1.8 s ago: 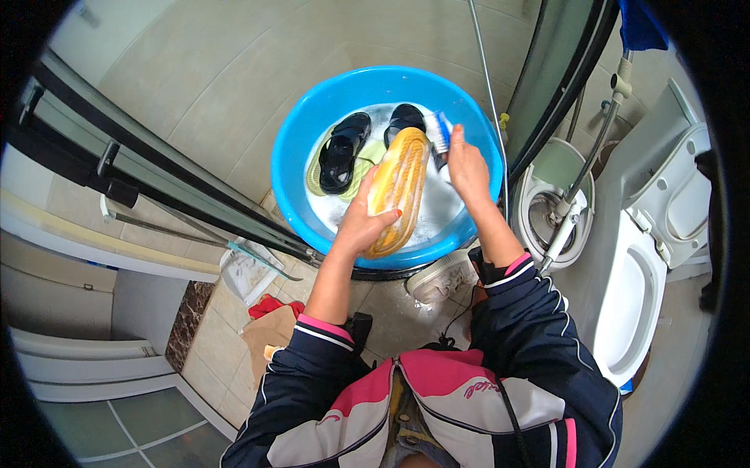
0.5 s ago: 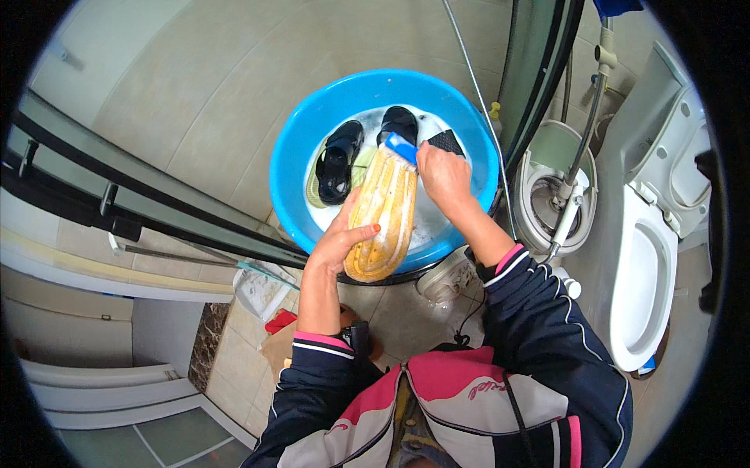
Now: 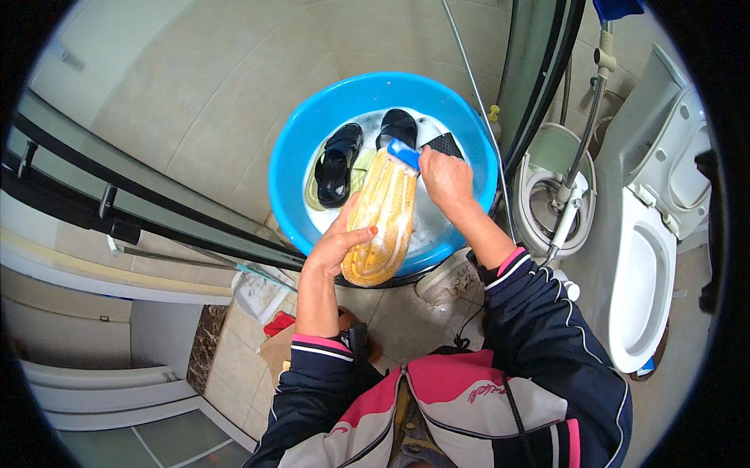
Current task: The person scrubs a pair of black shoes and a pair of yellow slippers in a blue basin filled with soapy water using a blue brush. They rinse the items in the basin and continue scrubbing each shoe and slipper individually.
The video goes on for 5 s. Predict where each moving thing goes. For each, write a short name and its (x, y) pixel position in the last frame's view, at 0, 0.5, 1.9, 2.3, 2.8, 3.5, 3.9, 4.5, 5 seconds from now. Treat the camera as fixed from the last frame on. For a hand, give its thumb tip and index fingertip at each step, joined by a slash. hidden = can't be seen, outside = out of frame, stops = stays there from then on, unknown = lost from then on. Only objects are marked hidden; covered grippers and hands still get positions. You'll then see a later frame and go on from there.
yellow slipper: (381, 218) (387, 220) (387, 218) (376, 215) (375, 210) (389, 221) (391, 221) (399, 217) (382, 160)
blue scrub brush with white bristles: (404, 156) (413, 148) (407, 151) (394, 168) (388, 181) (402, 158) (417, 148) (444, 137) (464, 132)
left hand: (376, 231)/(364, 192) (381, 236)/(372, 194) (383, 229)/(372, 193) (372, 223)/(363, 190) (371, 224)/(361, 187) (388, 236)/(376, 194) (387, 240)/(378, 194) (386, 244)/(387, 200) (289, 191)/(337, 172)
right hand: (421, 155)/(429, 174) (429, 154)/(434, 167) (426, 150)/(432, 170) (415, 170)/(421, 172) (408, 182)/(415, 186) (418, 166)/(425, 175) (439, 148)/(442, 166) (447, 136)/(458, 162) (448, 131)/(441, 146)

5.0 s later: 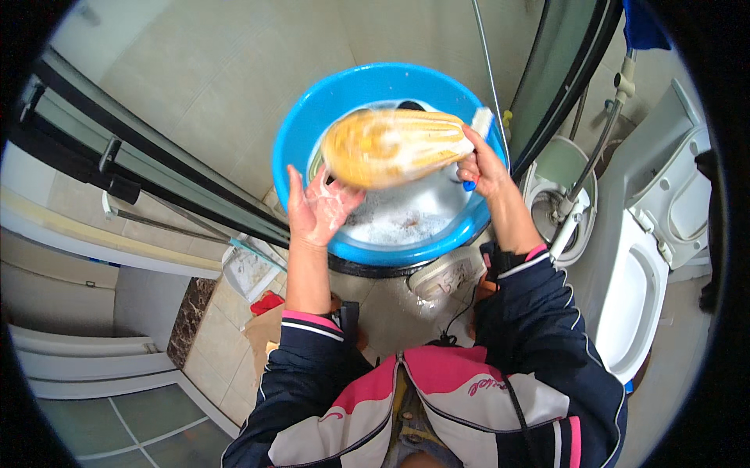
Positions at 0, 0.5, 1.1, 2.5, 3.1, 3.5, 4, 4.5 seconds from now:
yellow slipper: (394, 147) (341, 169) (395, 210) (391, 204) (394, 206) (383, 199) (382, 198) (395, 201)
blue scrub brush with white bristles: (478, 131) (402, 200) (393, 166) (395, 155) (425, 141) (404, 157) (413, 152) (423, 140)
left hand: (298, 166)/(348, 154) (333, 168)/(332, 157) (397, 209)/(381, 174) (390, 206)/(376, 170) (384, 201)/(373, 169) (377, 197)/(367, 168) (375, 198)/(368, 167) (391, 204)/(379, 165)
right hand: (463, 128)/(454, 142) (379, 209)/(393, 227) (421, 171)/(425, 176) (423, 167)/(427, 172) (439, 146)/(445, 164) (423, 163)/(429, 177) (433, 163)/(437, 171) (439, 153)/(443, 165)

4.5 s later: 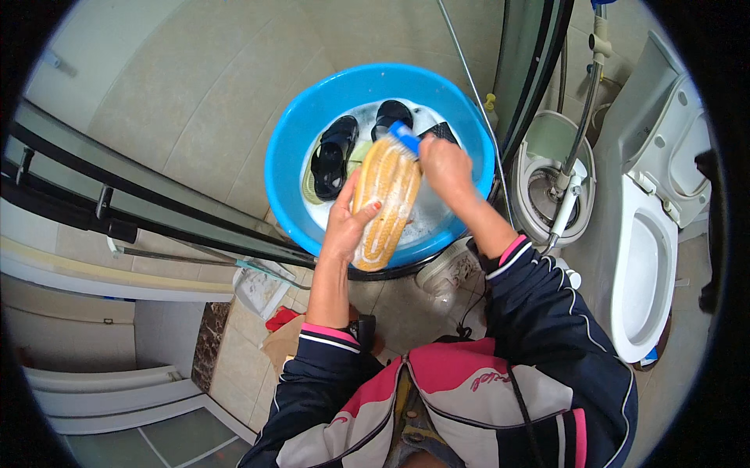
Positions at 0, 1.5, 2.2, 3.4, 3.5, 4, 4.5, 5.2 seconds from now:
yellow slipper: (386, 204) (391, 195) (405, 201) (408, 213) (405, 212) (402, 198) (389, 188) (413, 197)
blue scrub brush with white bristles: (405, 138) (453, 121) (429, 141) (419, 142) (421, 145) (436, 130) (453, 124) (445, 127)
left hand: (381, 207)/(365, 170) (387, 207)/(383, 165) (402, 207)/(402, 181) (409, 207)/(399, 206) (406, 201)/(400, 200) (390, 195)/(395, 184) (375, 190)/(373, 168) (390, 218)/(412, 179)
right hand: (423, 148)/(430, 160) (476, 116)/(476, 140) (448, 132)/(457, 156) (438, 132)/(447, 154) (439, 133)/(447, 154) (455, 120)/(460, 142) (473, 116)/(478, 138) (454, 124)/(467, 140)

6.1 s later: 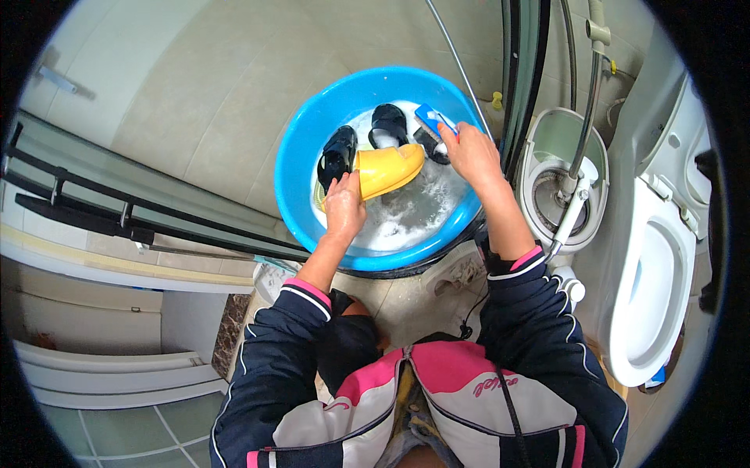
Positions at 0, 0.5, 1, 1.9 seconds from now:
yellow slipper: (384, 171) (381, 178) (371, 175) (364, 187)
blue scrub brush with white bristles: (435, 123) (385, 154) (363, 193) (411, 139)
left hand: (357, 199)/(355, 169) (378, 205)/(365, 192) (369, 209)/(357, 197) (358, 199)/(363, 188)
right hand: (441, 127)/(458, 143) (392, 166)/(409, 175) (385, 180)/(399, 188) (422, 134)/(423, 160)

